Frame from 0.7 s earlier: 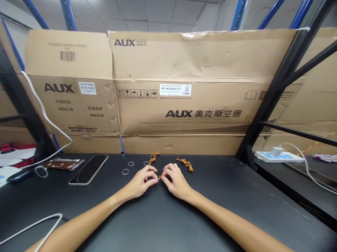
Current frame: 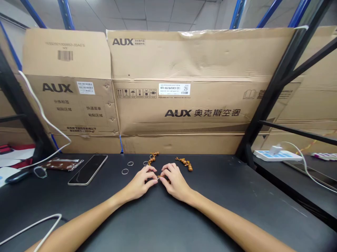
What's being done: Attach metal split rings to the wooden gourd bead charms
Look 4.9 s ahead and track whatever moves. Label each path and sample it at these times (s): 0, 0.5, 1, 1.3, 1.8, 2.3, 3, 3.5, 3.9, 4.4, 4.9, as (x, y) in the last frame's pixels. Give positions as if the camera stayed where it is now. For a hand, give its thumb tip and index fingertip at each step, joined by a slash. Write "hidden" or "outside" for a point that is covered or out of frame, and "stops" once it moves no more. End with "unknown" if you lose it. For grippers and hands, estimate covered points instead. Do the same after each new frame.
wooden gourd bead charm: hidden (163, 178) (157, 157) stops
metal split ring: (158, 177) (156, 179) (163, 158) stops
wooden gourd bead charm: (182, 160) (182, 160) (182, 160) (182, 160) (182, 160) (182, 160) (182, 160) (182, 160) (182, 160) (174, 159) (170, 161)
metal split ring: (130, 164) (130, 164) (130, 164) (130, 164) (130, 164) (130, 164) (130, 164) (130, 164) (130, 164) (133, 166) (141, 169)
left hand: (157, 180)/(157, 183) (157, 183)/(151, 189) (152, 179)/(152, 169) (152, 179)/(153, 169) (152, 179)/(153, 169) (152, 179)/(153, 169) (153, 179)/(153, 169) (153, 179)/(153, 169) (153, 179)/(153, 170) (153, 179)/(153, 172) (151, 178)/(155, 170)
right hand: (161, 177)/(161, 179) (161, 183)/(168, 192) (162, 180)/(163, 167) (162, 180)/(163, 167) (162, 179)/(163, 166) (162, 179)/(163, 166) (170, 168)/(175, 160) (170, 168)/(174, 162) (170, 168)/(174, 162) (170, 168)/(174, 163) (171, 169)/(171, 166)

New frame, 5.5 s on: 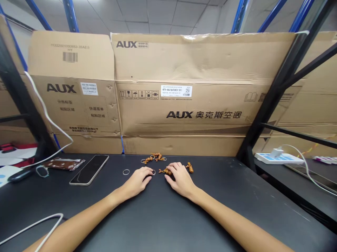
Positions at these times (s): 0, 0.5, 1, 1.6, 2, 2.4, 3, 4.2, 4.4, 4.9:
wooden gourd bead charm: (166, 172) (165, 175) (160, 178) (161, 177) (162, 177) (163, 177) (164, 178) (164, 178) (165, 178) (165, 180)
metal split ring: (153, 172) (151, 174) (155, 175) (156, 178) stops
left hand: (152, 176)/(155, 176) (150, 174)/(151, 178) (155, 174)/(155, 180) (157, 176)/(157, 184) (157, 175)/(157, 185) (156, 175)/(155, 183) (156, 174)/(156, 182) (158, 175)/(158, 180) (159, 179)/(155, 186) (160, 181)/(155, 189)
right hand: (167, 175)/(165, 170) (167, 177)/(165, 176) (164, 181)/(161, 180) stops

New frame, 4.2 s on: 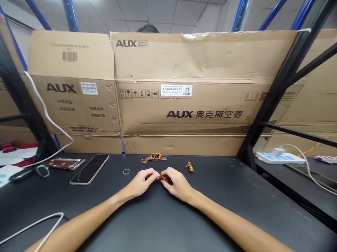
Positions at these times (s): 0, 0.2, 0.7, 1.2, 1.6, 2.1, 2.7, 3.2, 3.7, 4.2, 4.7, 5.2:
wooden gourd bead charm: (164, 177) (164, 178) (164, 180) (164, 179) (163, 178) (163, 180) (163, 181) (164, 178) (163, 182) (164, 177) (161, 172) (159, 159)
metal split ring: (158, 177) (159, 177) (159, 177) (159, 177) (159, 177) hidden hidden (159, 178) (159, 178) (160, 179) (157, 177) (157, 162)
left hand: (158, 174)/(159, 180) (160, 178)/(155, 185) (160, 180)/(155, 189) (160, 180)/(155, 188) (160, 180)/(158, 186) (160, 181)/(157, 188) (161, 183)/(157, 189) (159, 181)/(158, 186) (161, 185)/(158, 188) (159, 181)/(158, 186) (156, 180)/(155, 179) (156, 181)/(155, 171)
right hand: (163, 180)/(162, 178) (163, 180)/(161, 179) (163, 182)/(160, 180) (163, 181)/(160, 180) (164, 180)/(161, 179) (162, 183)/(159, 182) (162, 184)/(160, 183) (164, 180)/(162, 179) (163, 185)/(159, 183) (165, 178)/(162, 177) (166, 176)/(164, 174) (162, 183)/(160, 170)

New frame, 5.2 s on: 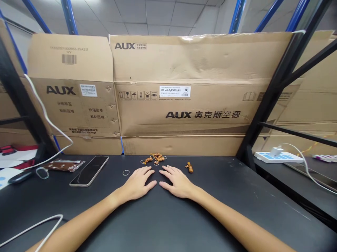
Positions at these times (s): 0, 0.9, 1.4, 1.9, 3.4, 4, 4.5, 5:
wooden gourd bead charm: (190, 168) (190, 168) (190, 168) (190, 168) (173, 176) (170, 174) (172, 173) (170, 175)
metal split ring: (126, 173) (126, 173) (126, 173) hidden (147, 173) (149, 173) stops

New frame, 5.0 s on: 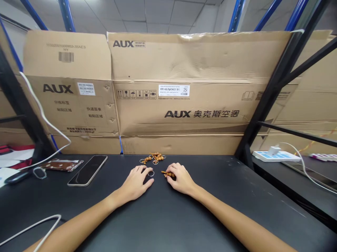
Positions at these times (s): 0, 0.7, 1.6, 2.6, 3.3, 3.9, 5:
wooden gourd bead charm: (169, 174) (169, 174) (167, 178) (167, 179) (167, 180) (167, 181) hidden
metal split ring: (151, 174) (153, 175) (153, 178) (156, 179) stops
left hand: (152, 180)/(153, 171) (153, 180)/(155, 173) (155, 180)/(155, 180) (156, 177)/(156, 182) stops
right hand: (169, 177)/(167, 175) (168, 174)/(166, 174) (166, 178)/(165, 179) (161, 178)/(161, 182) (159, 180)/(159, 182) stops

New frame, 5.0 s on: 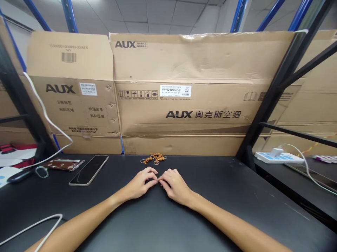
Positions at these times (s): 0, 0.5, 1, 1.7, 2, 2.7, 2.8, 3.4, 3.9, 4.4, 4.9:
wooden gourd bead charm: hidden hidden hidden hidden (164, 183) (161, 171) (162, 164) stops
metal split ring: (158, 181) (158, 180) (158, 181) (158, 180) (160, 180) (155, 169) (153, 165) stops
left hand: (157, 181)/(157, 185) (157, 181)/(158, 185) (158, 183)/(158, 186) (157, 183)/(158, 186) (157, 183)/(159, 185) (157, 183)/(158, 177) (155, 183)/(157, 174) (154, 185)/(156, 169) (158, 198)/(161, 175) (159, 199)/(162, 175) (156, 185)/(157, 169)
right hand: (161, 180)/(160, 183) (161, 180)/(160, 184) (161, 181)/(159, 184) (160, 182)/(158, 184) (161, 178)/(161, 182) (164, 179)/(165, 179) (166, 177)/(167, 171) (165, 184)/(164, 167) unknown

